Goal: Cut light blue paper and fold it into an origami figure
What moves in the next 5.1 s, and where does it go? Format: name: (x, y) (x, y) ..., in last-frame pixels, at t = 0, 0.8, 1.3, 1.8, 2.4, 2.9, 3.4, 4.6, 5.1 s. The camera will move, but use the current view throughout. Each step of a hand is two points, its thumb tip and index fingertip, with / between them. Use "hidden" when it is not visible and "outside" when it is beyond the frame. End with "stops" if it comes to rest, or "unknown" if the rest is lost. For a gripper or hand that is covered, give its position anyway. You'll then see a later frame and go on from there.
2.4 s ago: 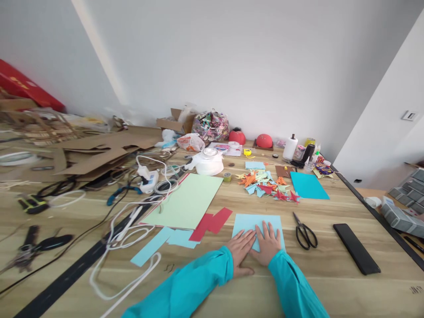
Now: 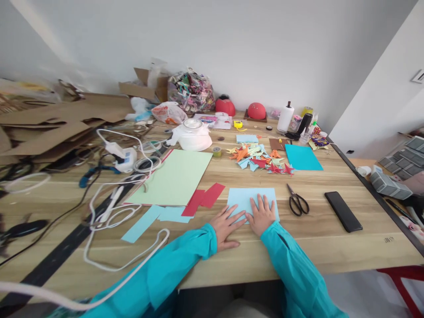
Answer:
light blue folded paper sheet: (252, 204) (252, 204) (252, 204) (252, 204) (252, 204) (252, 204) (252, 204) (253, 211) (253, 226)
left hand: (239, 246)/(248, 219) (245, 233)/(248, 218) (268, 226)/(271, 214) (266, 224)/(271, 216) (267, 226)/(271, 219) (266, 239)/(272, 223) (265, 238)/(272, 224) (237, 189)/(236, 194) (243, 193)/(242, 194)
right hand: (247, 213)/(251, 198) (252, 214)/(259, 202) (270, 217)/(274, 205) (270, 211)/(272, 200) (270, 206)/(271, 197) (270, 206)/(271, 198) (272, 200)/(273, 191) (276, 187)/(264, 195) (263, 192)/(262, 195)

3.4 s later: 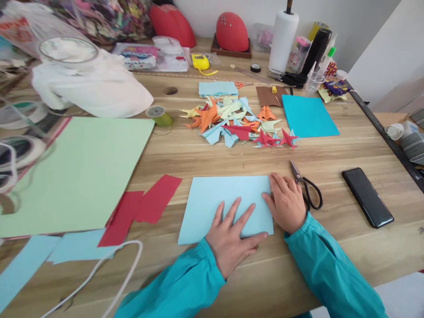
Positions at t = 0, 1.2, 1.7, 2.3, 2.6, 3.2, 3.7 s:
light blue folded paper sheet: (228, 208) (233, 218) (235, 242) (234, 240) (234, 241) (236, 240) (237, 237)
left hand: (257, 250)/(267, 233) (191, 195)/(200, 196) (207, 200)/(210, 194) (205, 197)/(210, 193) (206, 198)/(207, 195) (203, 195)/(190, 207) (189, 190)/(192, 204)
right hand: (265, 193)/(267, 177) (271, 188)/(250, 194) (247, 194)/(248, 193) (252, 185)/(254, 184) (252, 184)/(255, 184) (253, 185)/(257, 186) (255, 183)/(258, 185)

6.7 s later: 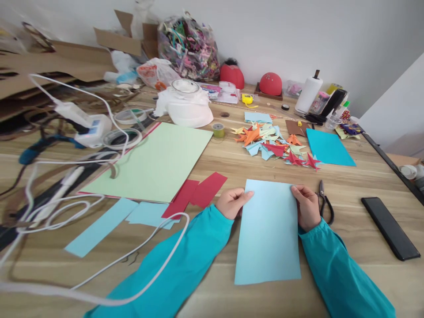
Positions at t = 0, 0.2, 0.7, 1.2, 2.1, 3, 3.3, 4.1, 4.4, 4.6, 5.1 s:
light blue folded paper sheet: (268, 230) (269, 230) (268, 223) (270, 220) (265, 209) (269, 212) (271, 206) (274, 203) (274, 201) stops
left hand: (256, 191)/(242, 208) (256, 190)/(241, 209) (260, 200)/(247, 212) (259, 199)/(241, 210) (250, 189)/(246, 199) (252, 187)/(241, 207) (255, 194)/(242, 207) (256, 193)/(240, 210) (259, 197)/(246, 209) (257, 195)/(244, 212) (258, 196)/(240, 213)
right hand: (292, 187)/(293, 190) (292, 187)/(293, 190) (294, 186)/(295, 189) (295, 184)/(297, 188) (288, 190)/(285, 194) (288, 189)/(291, 199) (290, 187)/(292, 196) (292, 186)/(294, 194) stops

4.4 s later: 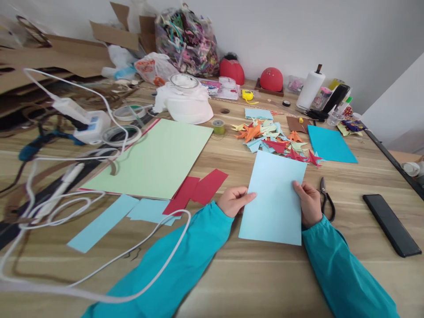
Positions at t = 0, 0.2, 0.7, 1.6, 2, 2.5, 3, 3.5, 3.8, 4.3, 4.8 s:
light blue folded paper sheet: (276, 198) (276, 197) (277, 196) (278, 196) (267, 219) (267, 221) (265, 231) stops
left hand: (260, 194)/(247, 205) (259, 192)/(245, 209) (259, 193)/(241, 209) (258, 201)/(262, 195) (247, 189)/(249, 187) (259, 198)/(255, 195) (252, 192)/(249, 192) stops
right hand: (294, 183)/(296, 191) (295, 182)/(295, 190) (296, 182)/(297, 190) (297, 180)/(298, 188) (306, 178)/(299, 191) (294, 186)/(291, 190) (288, 191)/(286, 193) (286, 192)/(286, 193) (286, 192)/(285, 194) (285, 193)/(286, 197) (286, 192)/(286, 193)

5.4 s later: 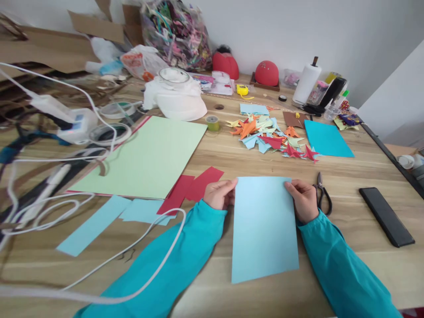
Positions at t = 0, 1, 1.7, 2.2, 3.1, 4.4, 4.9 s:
light blue folded paper sheet: (265, 226) (266, 230) (265, 216) (266, 217) (271, 206) (272, 204) (274, 204)
left hand: (240, 178)/(237, 190) (242, 177)/(233, 197) (250, 197)/(253, 188) (251, 197)/(250, 185) (257, 185)/(262, 175) (241, 229)/(249, 217) (241, 237)/(247, 225)
right hand: (286, 184)/(285, 187) (283, 185)/(284, 188) (287, 183)/(287, 188) (290, 181)/(291, 181) (261, 177)/(256, 169) (266, 176)/(258, 167) (245, 208)/(248, 193)

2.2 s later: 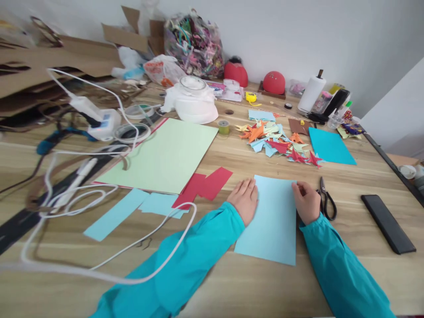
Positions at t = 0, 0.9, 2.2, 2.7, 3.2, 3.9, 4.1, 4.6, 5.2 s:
light blue folded paper sheet: (271, 217) (275, 208) stops
left hand: (257, 197)/(256, 186) (263, 187)/(267, 177) (246, 227)/(254, 217) (247, 235)/(253, 223) (250, 237)/(252, 230) (253, 237)/(255, 232) (255, 223)/(254, 223) (259, 217)/(261, 206) (260, 218)/(260, 208)
right hand: (295, 184)/(295, 184) (267, 179)/(262, 172) (272, 179)/(264, 170) (252, 207)/(254, 193) (251, 193)/(258, 186) (248, 203)/(255, 195) (257, 201)/(257, 199) (262, 192)/(260, 188) (270, 174)/(265, 172)

